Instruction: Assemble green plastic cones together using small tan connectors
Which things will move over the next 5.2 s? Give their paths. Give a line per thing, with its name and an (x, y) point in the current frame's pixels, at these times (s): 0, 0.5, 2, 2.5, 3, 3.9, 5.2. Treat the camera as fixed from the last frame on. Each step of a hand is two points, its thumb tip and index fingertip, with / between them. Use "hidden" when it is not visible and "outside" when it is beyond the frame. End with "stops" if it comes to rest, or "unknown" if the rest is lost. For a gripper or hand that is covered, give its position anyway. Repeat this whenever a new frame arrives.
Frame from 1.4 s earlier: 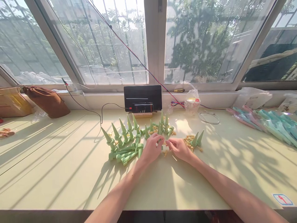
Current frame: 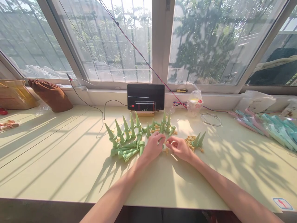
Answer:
right hand: (166, 144)/(167, 145) (168, 143)/(170, 149) (168, 140)/(171, 148) (168, 141)/(173, 149) (167, 142)/(168, 143) (167, 143)/(168, 144) (168, 141)/(169, 145)

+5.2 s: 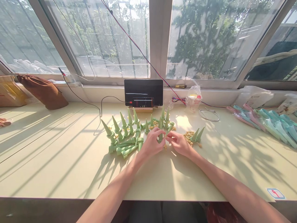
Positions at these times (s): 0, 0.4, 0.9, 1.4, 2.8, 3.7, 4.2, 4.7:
left hand: (164, 138)/(167, 135) (164, 139)/(168, 136) (165, 139)/(168, 136) (165, 138)/(167, 135) (165, 138)/(167, 136) (165, 138)/(166, 126) (164, 140)/(166, 125) (162, 140)/(167, 137)
right hand: (166, 138)/(167, 141) (168, 137)/(170, 143) (168, 135)/(174, 143) (166, 136)/(167, 141) (167, 136)/(173, 143) (167, 136)/(175, 143) (164, 139)/(173, 145) (164, 139)/(173, 145)

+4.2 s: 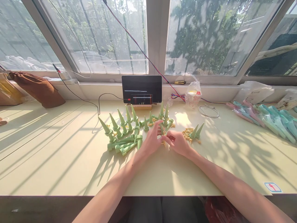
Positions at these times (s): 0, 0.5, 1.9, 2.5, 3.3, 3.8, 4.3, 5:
green plastic cone: (162, 131) (162, 133) (160, 134) (158, 133) (155, 134) (155, 133) (156, 134) (153, 132)
left hand: (163, 137)/(164, 122) (161, 137)/(166, 134) (161, 137)/(165, 135) (163, 134)/(162, 130) (161, 132)/(160, 133) (159, 130)/(159, 131) (160, 131)/(160, 134) (156, 128)/(157, 131)

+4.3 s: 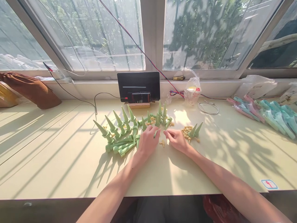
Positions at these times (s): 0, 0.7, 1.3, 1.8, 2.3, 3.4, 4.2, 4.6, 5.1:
green plastic cone: (137, 141) (138, 145) (139, 148) (140, 147) (144, 142) (162, 134) (167, 135) (164, 132) (164, 134)
left hand: (159, 130)/(159, 133) (155, 128)/(156, 130) (141, 136)/(140, 135) (143, 137)/(143, 137) (147, 132)/(148, 132) (162, 126)/(160, 124) (167, 127)/(164, 124) (163, 124)/(162, 124) (163, 125)/(161, 125)
right hand: (165, 132)/(171, 140) (162, 135)/(168, 140) (161, 138)/(164, 140) (161, 141)/(162, 140) (161, 138)/(161, 138) (166, 135)/(167, 135) (166, 131)/(165, 133) (168, 128)/(167, 129) (169, 127)/(167, 127)

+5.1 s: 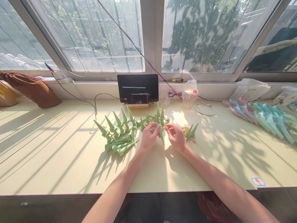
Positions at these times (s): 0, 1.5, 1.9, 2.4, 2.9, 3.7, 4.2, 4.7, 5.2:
right hand: (166, 128)/(165, 128) (165, 130)/(164, 130) (166, 129)/(164, 130) (165, 129)/(165, 132) (165, 129)/(166, 134) (165, 128)/(165, 132) (164, 130)/(163, 130) (164, 129)/(164, 131) (165, 129)/(164, 132)

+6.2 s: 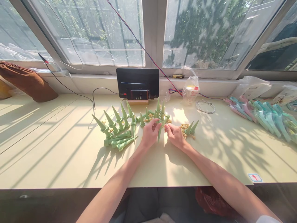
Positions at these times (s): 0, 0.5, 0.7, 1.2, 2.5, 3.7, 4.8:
right hand: (166, 125)/(167, 133) (165, 125)/(165, 129) (163, 127)/(164, 125) (163, 128)/(163, 126) (166, 125)/(170, 133) (163, 128)/(161, 125) (164, 128)/(162, 128)

